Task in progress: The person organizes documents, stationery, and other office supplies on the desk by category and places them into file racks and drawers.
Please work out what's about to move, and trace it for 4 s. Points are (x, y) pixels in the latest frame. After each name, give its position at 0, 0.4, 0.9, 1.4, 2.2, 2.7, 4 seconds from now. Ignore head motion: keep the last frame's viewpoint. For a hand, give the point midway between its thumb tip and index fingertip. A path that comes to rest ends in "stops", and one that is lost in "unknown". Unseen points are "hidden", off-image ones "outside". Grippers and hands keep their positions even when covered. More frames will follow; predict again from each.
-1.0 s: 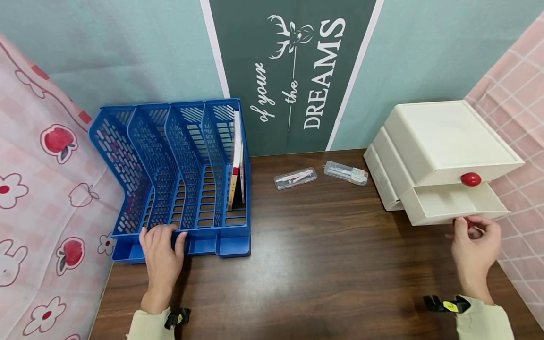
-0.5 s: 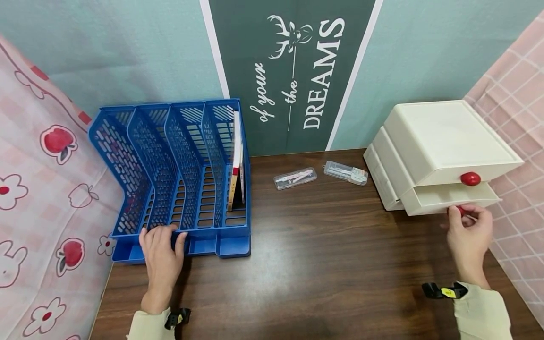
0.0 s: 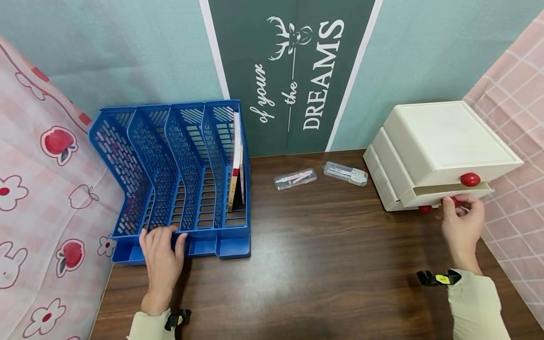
cream drawer with red knob (middle tier): (444, 195) (437, 194) stops
right hand: (462, 199) (459, 192) (458, 189) (459, 191) (446, 204) (437, 207) (437, 206)

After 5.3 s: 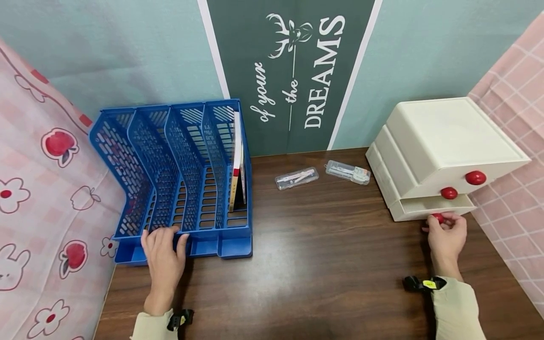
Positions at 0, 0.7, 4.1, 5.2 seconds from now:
cream drawer with red knob (bottom tier): (434, 208) (438, 213) (445, 223) (445, 223)
right hand: (449, 217) (458, 229) unknown

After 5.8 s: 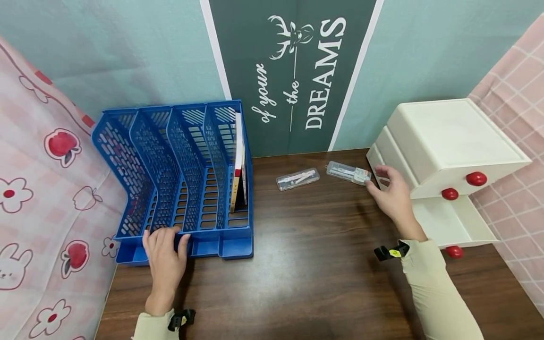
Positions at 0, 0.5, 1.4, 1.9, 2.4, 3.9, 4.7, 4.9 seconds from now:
clear case with pale blue compass: (348, 173) (349, 173) (347, 173) (347, 174) (347, 176) (349, 194) (379, 209) (390, 213)
right hand: (379, 175) (361, 170) (352, 170) (352, 173) (351, 177) (355, 194) (387, 211) (399, 216)

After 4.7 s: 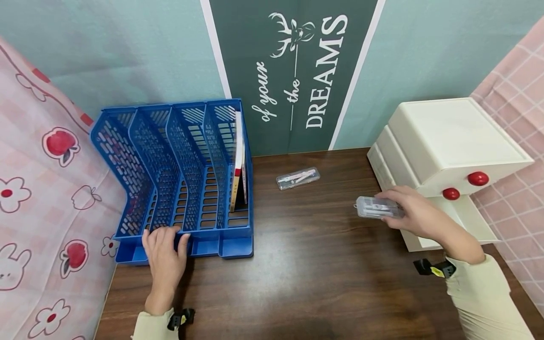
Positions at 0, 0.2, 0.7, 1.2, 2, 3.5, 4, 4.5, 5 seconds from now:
clear case with pale blue compass: (380, 209) (393, 213) (416, 220) (429, 222) (440, 226) hidden hidden (442, 240) (442, 240)
right hand: (388, 211) (400, 216) (420, 224) (439, 230) (455, 229) unknown

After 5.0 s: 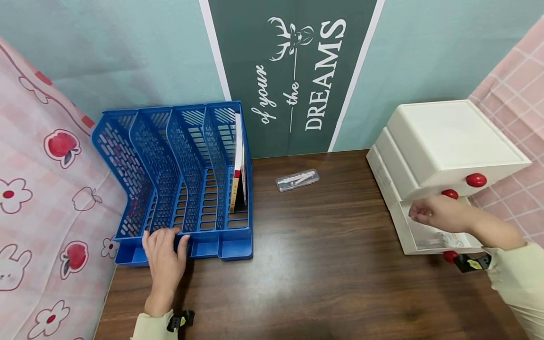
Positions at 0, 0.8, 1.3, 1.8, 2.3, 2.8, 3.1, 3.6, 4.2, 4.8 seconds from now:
clear case with pink compass: (298, 179) (298, 179) (298, 179) (298, 179) (298, 179) (296, 180) (296, 180) (297, 185) (300, 190) (302, 192)
right hand: (422, 221) (379, 203) (359, 196) (339, 188) (312, 184) (301, 180) (300, 182) (302, 185) (306, 192) (308, 195)

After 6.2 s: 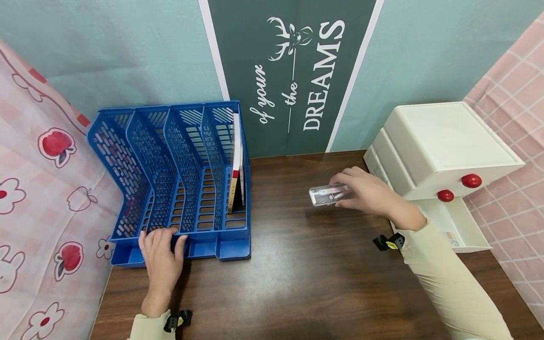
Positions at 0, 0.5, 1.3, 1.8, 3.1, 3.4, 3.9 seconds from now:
clear case with pink compass: (332, 194) (345, 198) (377, 207) (392, 211) (425, 223) (426, 226) hidden
right hand: (341, 196) (356, 201) (388, 211) (403, 216) (439, 229) (441, 231) unknown

